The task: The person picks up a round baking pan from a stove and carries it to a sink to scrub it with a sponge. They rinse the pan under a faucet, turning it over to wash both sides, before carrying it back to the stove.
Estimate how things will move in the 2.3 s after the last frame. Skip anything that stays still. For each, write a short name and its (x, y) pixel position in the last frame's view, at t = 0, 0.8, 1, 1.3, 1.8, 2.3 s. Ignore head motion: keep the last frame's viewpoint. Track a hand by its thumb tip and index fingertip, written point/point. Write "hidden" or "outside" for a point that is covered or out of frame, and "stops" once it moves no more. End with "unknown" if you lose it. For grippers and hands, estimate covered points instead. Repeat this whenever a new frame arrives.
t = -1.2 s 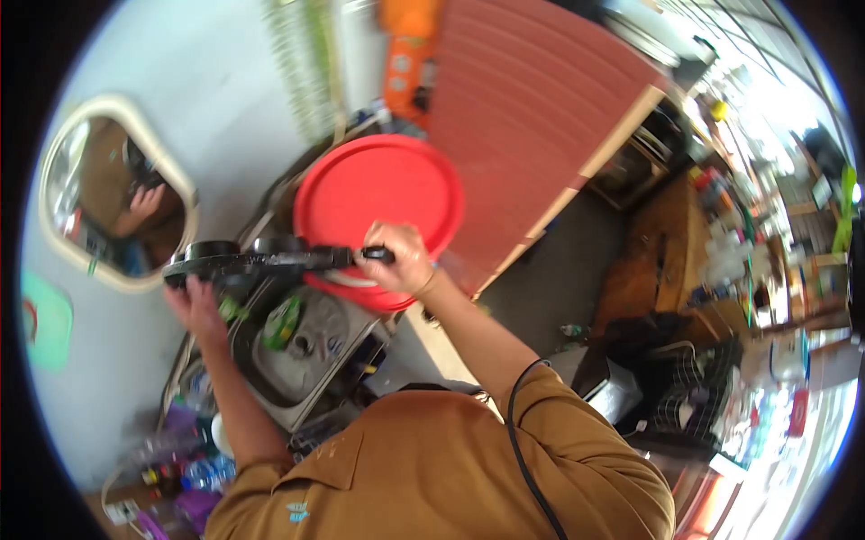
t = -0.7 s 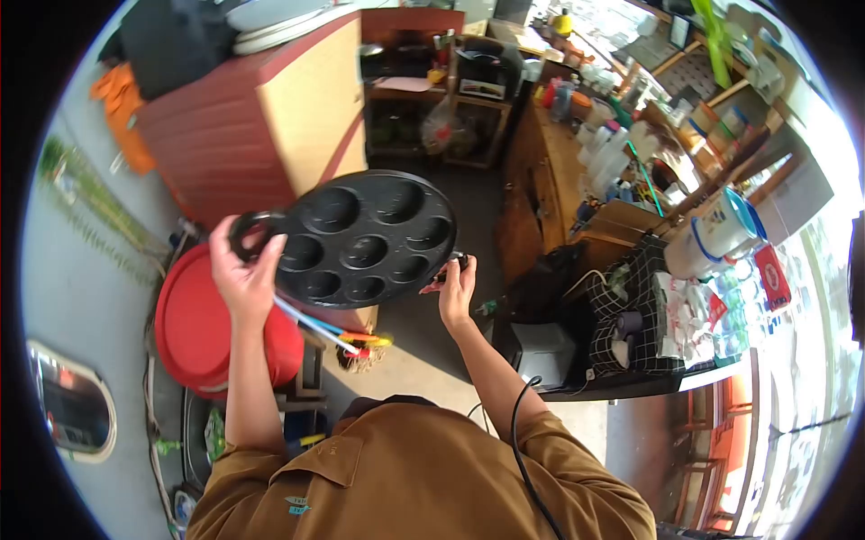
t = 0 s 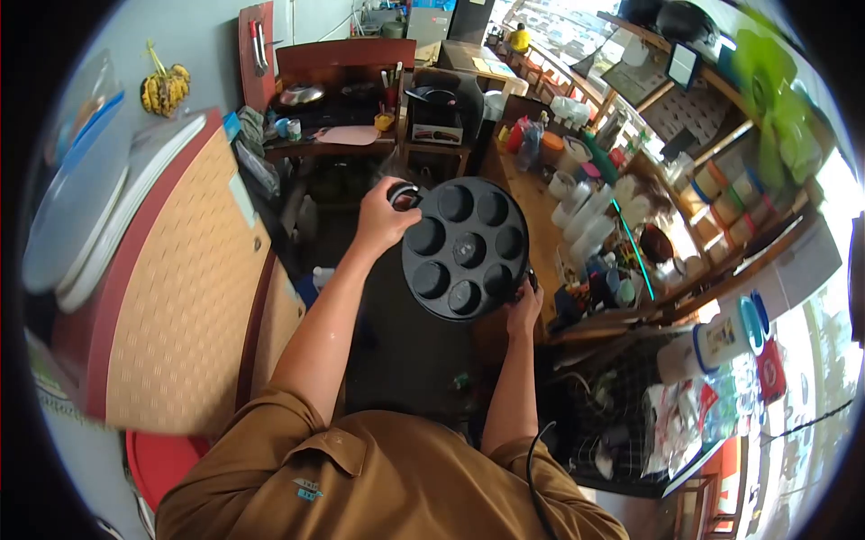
round black multi-cup baking pan: (466, 248) (372, 155) (335, 158) (301, 159) (262, 174) (251, 189)
left hand: (417, 212)/(409, 192) (336, 172)/(328, 177) (312, 185)/(307, 195) (300, 193)/(297, 203) (282, 199)/(283, 205) (277, 206)/(281, 210)
right hand: (528, 280)/(527, 278) (414, 127)/(414, 125) (362, 118)/(360, 116) (303, 118)/(298, 116) (242, 149)/(237, 149) (224, 172)/(219, 171)

